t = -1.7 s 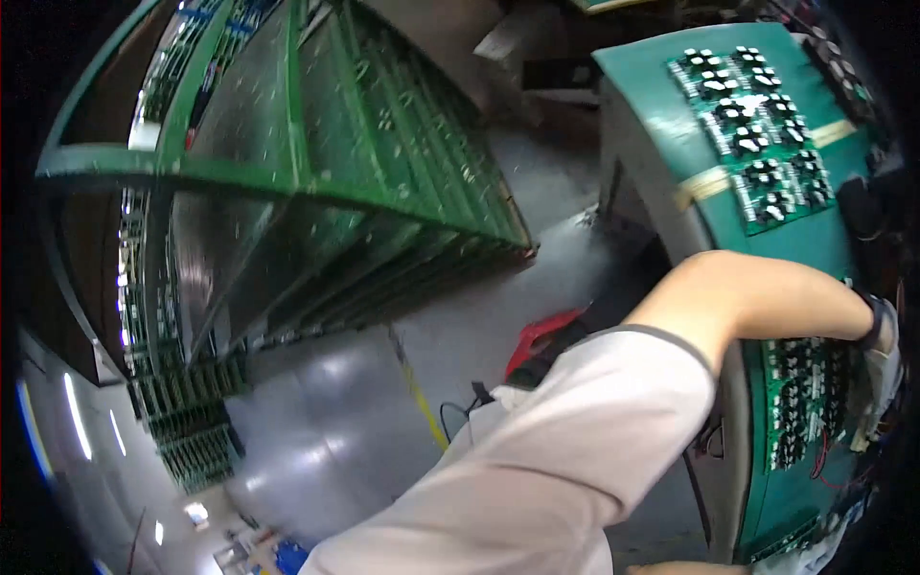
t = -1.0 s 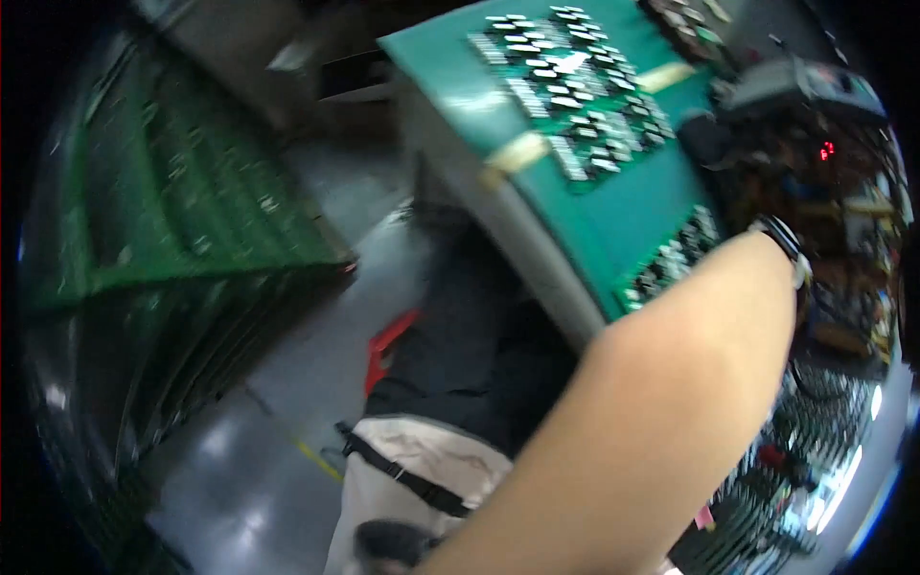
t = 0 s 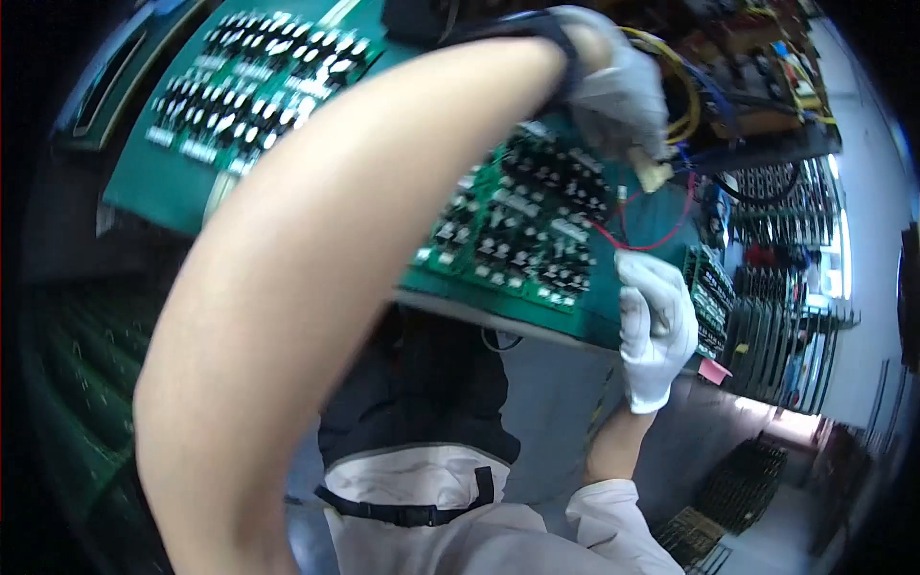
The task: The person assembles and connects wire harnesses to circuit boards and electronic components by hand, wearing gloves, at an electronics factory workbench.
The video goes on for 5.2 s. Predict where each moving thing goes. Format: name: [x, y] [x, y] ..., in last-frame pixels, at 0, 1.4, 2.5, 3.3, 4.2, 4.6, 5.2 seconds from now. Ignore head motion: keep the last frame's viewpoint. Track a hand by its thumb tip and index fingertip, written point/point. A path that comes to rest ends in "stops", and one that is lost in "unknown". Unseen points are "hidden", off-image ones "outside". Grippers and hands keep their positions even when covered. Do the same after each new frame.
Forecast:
yellow and blue wire harness: [678, 108] [624, 160] [622, 162] [604, 142] [582, 148] [589, 141] [607, 145]
red and black lead with white plug: [640, 244] [657, 264] [638, 267] [641, 263] [664, 263] [666, 258] [653, 270]
left hand: [662, 172]/[633, 162] [605, 166]/[602, 149] [608, 165]/[604, 156] [594, 136]/[598, 131] [575, 144]/[580, 135] [583, 143]/[589, 136] [585, 145]/[590, 131]
right hand: [620, 288]/[624, 264] [597, 314]/[606, 300] [546, 334]/[568, 301] [550, 289]/[564, 275] [590, 290]/[601, 257] [600, 294]/[596, 258] [589, 298]/[590, 282]

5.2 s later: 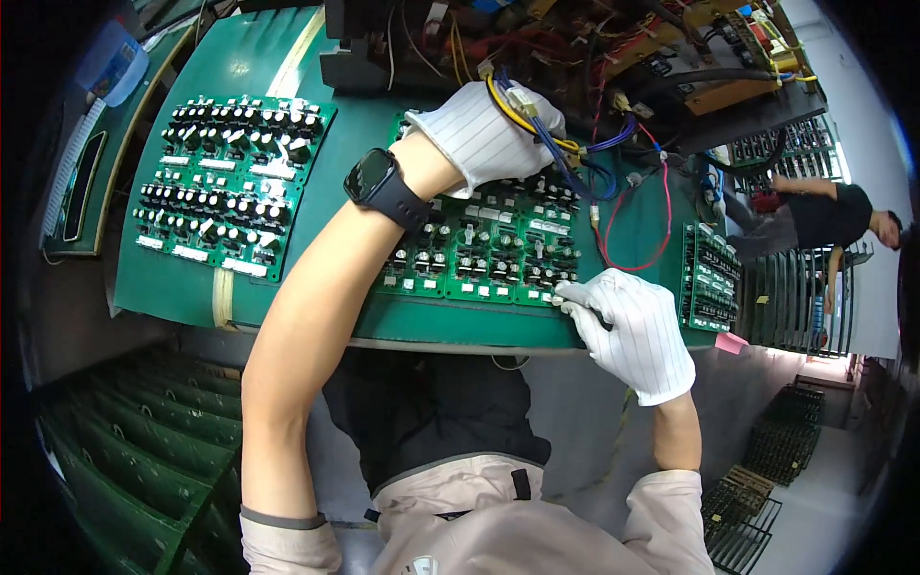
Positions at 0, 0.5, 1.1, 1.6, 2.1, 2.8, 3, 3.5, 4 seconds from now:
yellow and blue wire harness: [563, 144] [566, 146] [566, 144] [565, 143] [557, 137] [544, 185] [538, 202] [530, 208] [528, 198]
red and black lead with white plug: [632, 267] [638, 272] [634, 275] [629, 273] [631, 305] stops
left hand: [540, 150]/[543, 133] [534, 142]/[547, 132] [534, 143]/[549, 130] [533, 143]/[547, 131] [546, 141]/[549, 133] [552, 206]/[537, 189] [538, 223]/[534, 202] [524, 217]/[532, 200] [525, 206]/[506, 176]
right hand: [574, 309]/[571, 294] [567, 302]/[578, 301] [565, 306]/[574, 297] [554, 306]/[559, 298] [580, 282]/[595, 241] [579, 220]/[584, 196] [571, 236]/[580, 211] [563, 229]/[575, 215] [561, 222]/[569, 209]

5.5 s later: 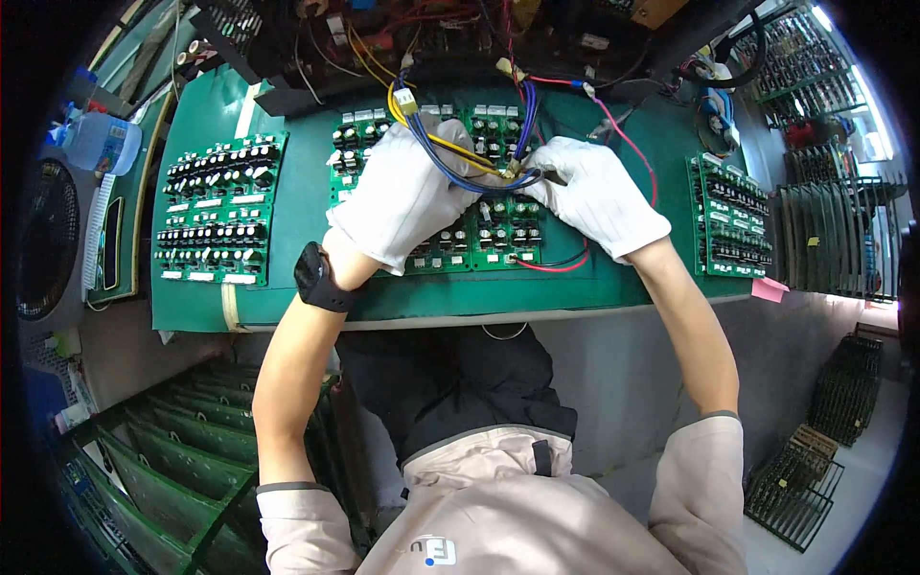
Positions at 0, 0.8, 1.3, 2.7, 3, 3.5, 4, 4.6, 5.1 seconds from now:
yellow and blue wire harness: [483, 171] [457, 183] [474, 177] [477, 171] [491, 162] [501, 175] [493, 181] stops
left hand: [484, 178]/[457, 156] [469, 184]/[467, 132] [482, 181]/[458, 116] [381, 186]/[387, 157] [533, 62]/[502, 51] [523, 64]/[492, 42] [526, 60]/[499, 34] [530, 56]/[507, 47] [525, 55]/[504, 50]
right hand: [520, 187]/[533, 170] [502, 194]/[511, 184] [506, 193]/[516, 178] [557, 88]/[551, 63] [542, 105]/[544, 39] [523, 102]/[517, 34] [523, 62]/[515, 29] [523, 51]/[513, 35] [527, 46]/[520, 37]

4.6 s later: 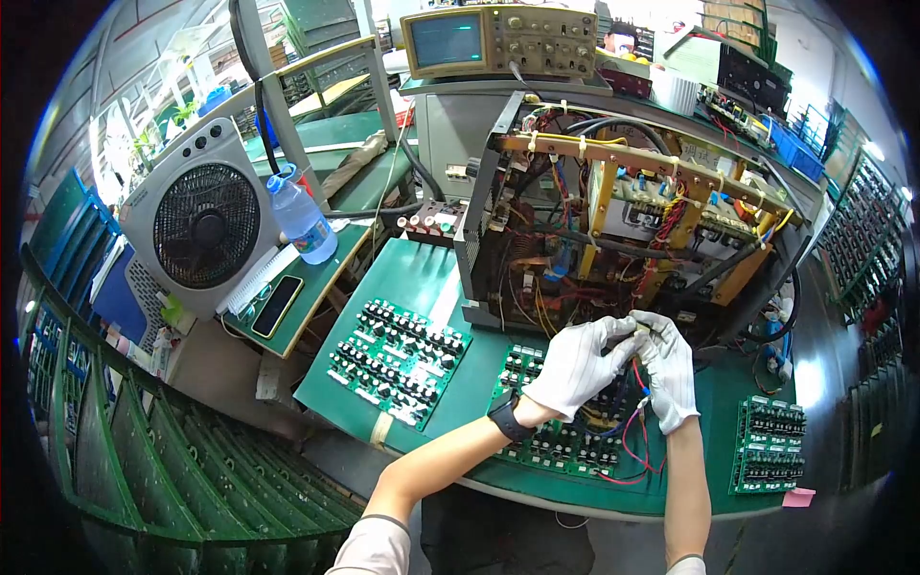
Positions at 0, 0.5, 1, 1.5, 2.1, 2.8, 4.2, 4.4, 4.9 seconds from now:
yellow and blue wire harness: [598, 420] [598, 416] [601, 418] [588, 407] [592, 405] [596, 415] [581, 377] [560, 380] [549, 387]
left hand: [641, 341]/[629, 329] [638, 340]/[627, 330] [626, 340]/[619, 318] [511, 384]/[514, 375] [587, 415]/[590, 400] [584, 418]/[593, 415] [580, 399]/[577, 385] [560, 399]/[557, 382] [555, 403]/[549, 390]
right hand: [638, 333]/[635, 316] [641, 329]/[639, 317] [643, 335]/[641, 311] [683, 383]/[676, 377] [610, 424]/[623, 413] [623, 425]/[626, 419] [598, 405]/[608, 395] [581, 404]/[591, 397] [577, 404]/[586, 397]

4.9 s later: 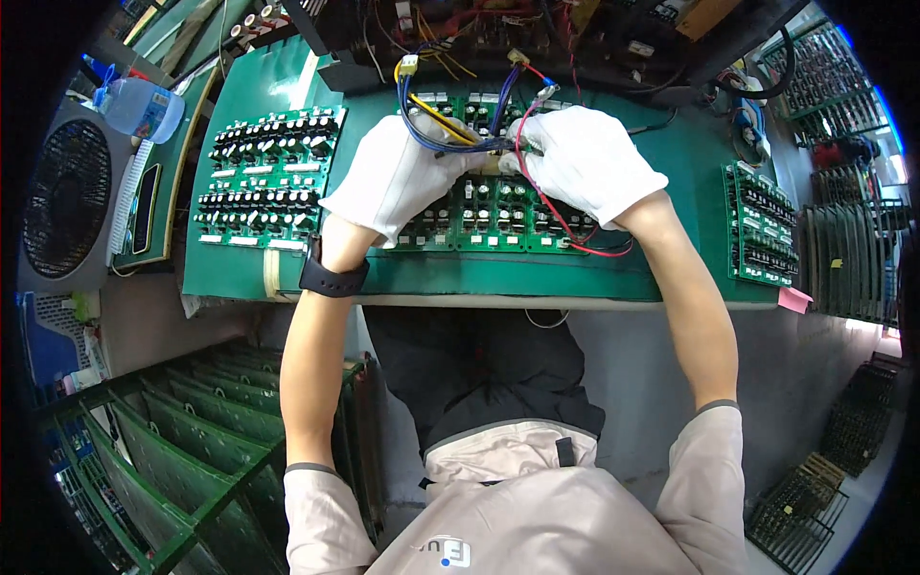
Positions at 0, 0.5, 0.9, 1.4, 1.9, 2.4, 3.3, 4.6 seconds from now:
yellow and blue wire harness: [471, 141] [482, 150] [494, 155] [485, 153] [485, 159] [477, 145] [489, 149] [491, 152]
red and black lead with white plug: [572, 236] [572, 236] [572, 236] [572, 236] [572, 236] [572, 236] [611, 199] [618, 187]
right hand: [518, 157]/[528, 147] [516, 165]/[530, 155] [527, 166]/[540, 159] [523, 166]/[524, 151] [532, 172]/[529, 154] [602, 180]/[605, 165] [604, 213]/[615, 204] [585, 253]/[586, 238]

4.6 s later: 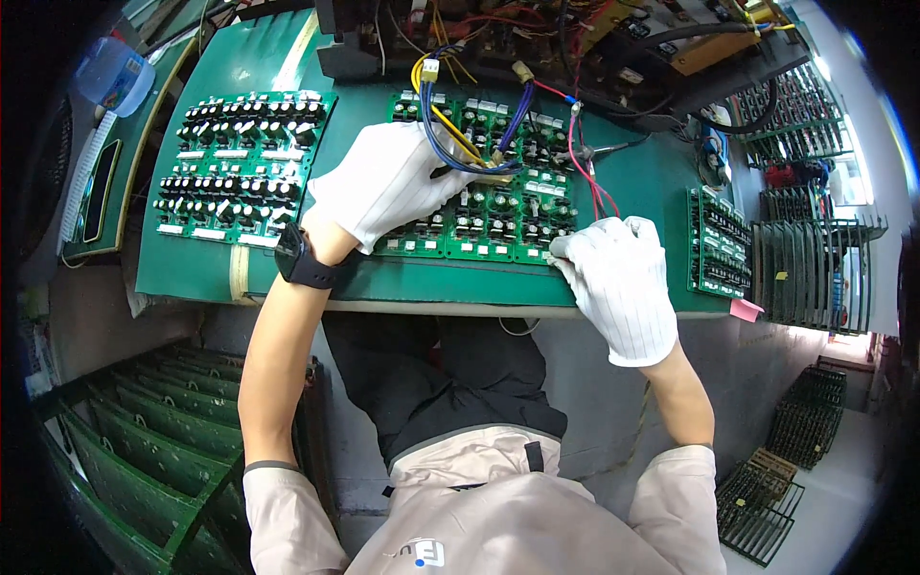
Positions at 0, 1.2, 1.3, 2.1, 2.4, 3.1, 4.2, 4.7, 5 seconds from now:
yellow and blue wire harness: [480, 160] [491, 157] [491, 160] [497, 155] [499, 158] [474, 157] [478, 162] stops
red and black lead with white plug: [601, 204] [564, 200] [561, 198] [560, 194] [563, 197] [565, 234] stops
left hand: [473, 174]/[465, 154] [480, 174]/[467, 149] [477, 175]/[467, 150] [480, 174]/[465, 157] [479, 176]/[468, 160] [463, 173]/[452, 155] stops
right hand: [562, 264]/[566, 251] [523, 255]/[526, 243] [515, 249]/[522, 240] [498, 249]/[515, 251] [502, 253]/[511, 246] [575, 146]/[581, 131] [521, 63]/[517, 43] stops

